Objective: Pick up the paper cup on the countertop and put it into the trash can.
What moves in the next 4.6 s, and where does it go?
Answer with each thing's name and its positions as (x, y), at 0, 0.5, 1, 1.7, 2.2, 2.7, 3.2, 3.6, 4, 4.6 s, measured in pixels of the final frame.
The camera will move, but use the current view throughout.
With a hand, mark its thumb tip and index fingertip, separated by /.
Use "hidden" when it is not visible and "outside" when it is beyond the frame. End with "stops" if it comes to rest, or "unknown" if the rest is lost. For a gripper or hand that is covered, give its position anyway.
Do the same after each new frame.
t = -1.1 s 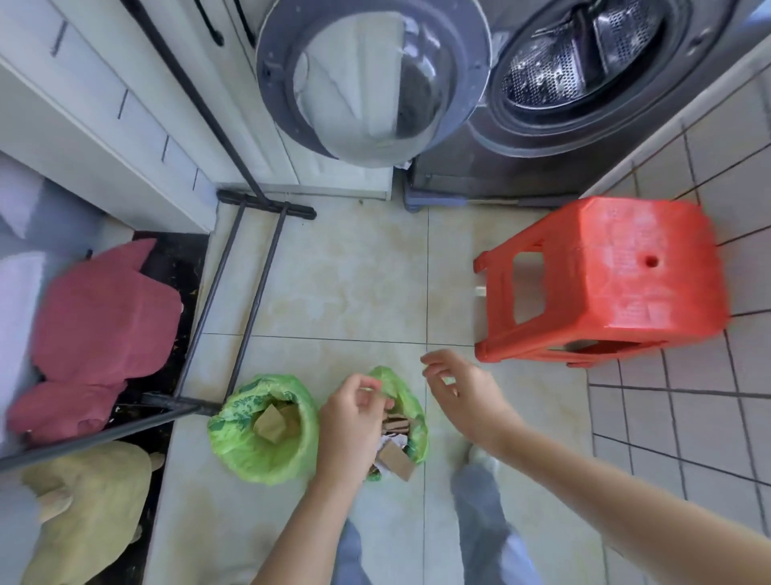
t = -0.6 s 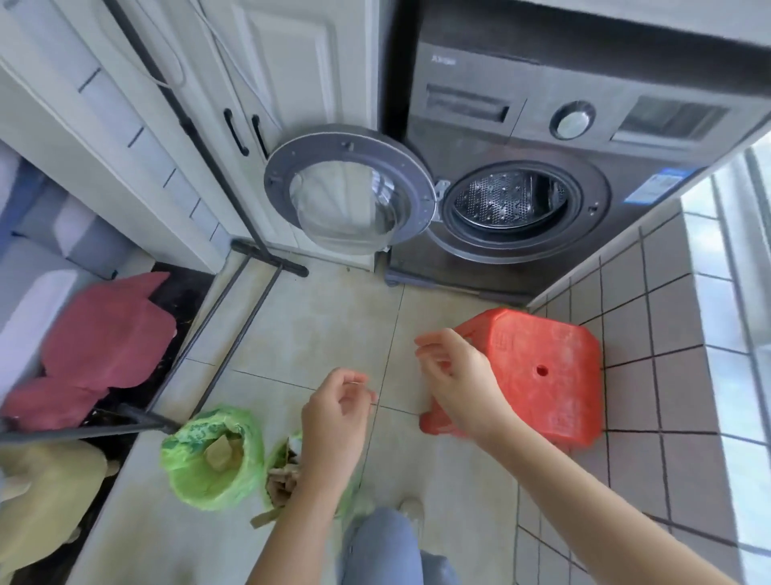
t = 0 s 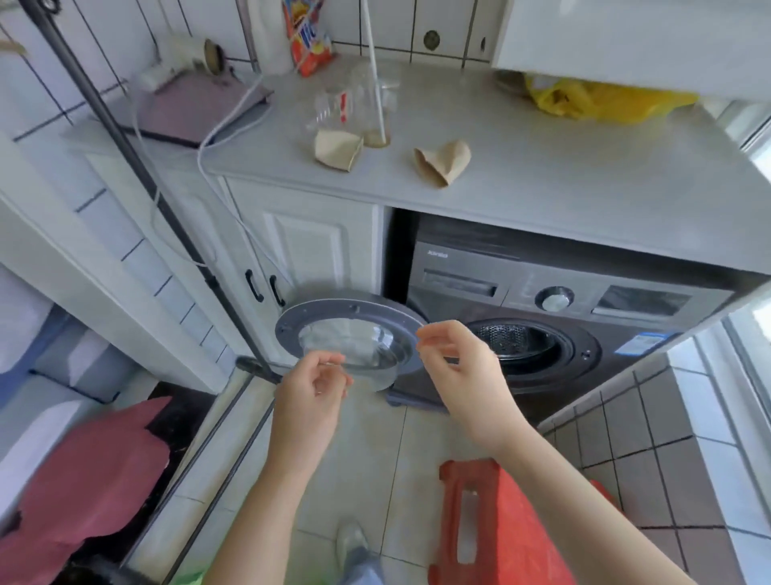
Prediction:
crushed brown paper cup: (339, 150) (339, 150) (348, 145) (348, 163) (234, 195) (76, 474) outside outside outside hidden
crushed brown paper cup: (442, 163) (442, 163) (442, 163) (428, 175) (295, 171) (140, 367) (106, 558) outside outside hidden
left hand: (332, 374)/(347, 365) (339, 199)/(346, 191) (351, 155)/(349, 117) (347, 164)/(352, 155) (251, 197)/(249, 180) (101, 455)/(76, 468) outside outside outside (91, 549)/(98, 532)
right hand: (431, 347)/(418, 334) (421, 190)/(410, 180) (475, 152)/(440, 120) (437, 175)/(426, 161) (295, 186)/(292, 174) (136, 375)/(129, 357) (108, 559)/(105, 540) outside outside (134, 480)/(129, 479)

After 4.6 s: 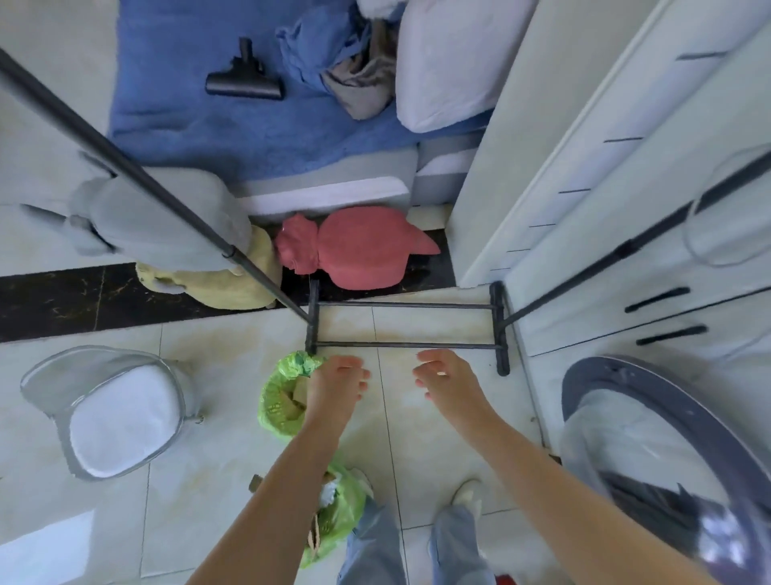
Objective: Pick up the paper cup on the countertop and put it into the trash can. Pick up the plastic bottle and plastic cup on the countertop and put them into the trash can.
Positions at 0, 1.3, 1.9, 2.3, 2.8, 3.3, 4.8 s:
clear plastic bottle with red and white label: hidden outside outside outside (735, 264) (304, 395) (288, 397)
clear plastic cup with white straw: outside outside outside outside outside (388, 377) (310, 381)
left hand: (354, 372)/(367, 365) outside outside outside (763, 319)/(664, 253) (333, 425)/(286, 411) (301, 411)/(284, 410)
right hand: (420, 371)/(415, 357) outside outside outside outside (368, 433)/(393, 353) (319, 400)/(326, 390)

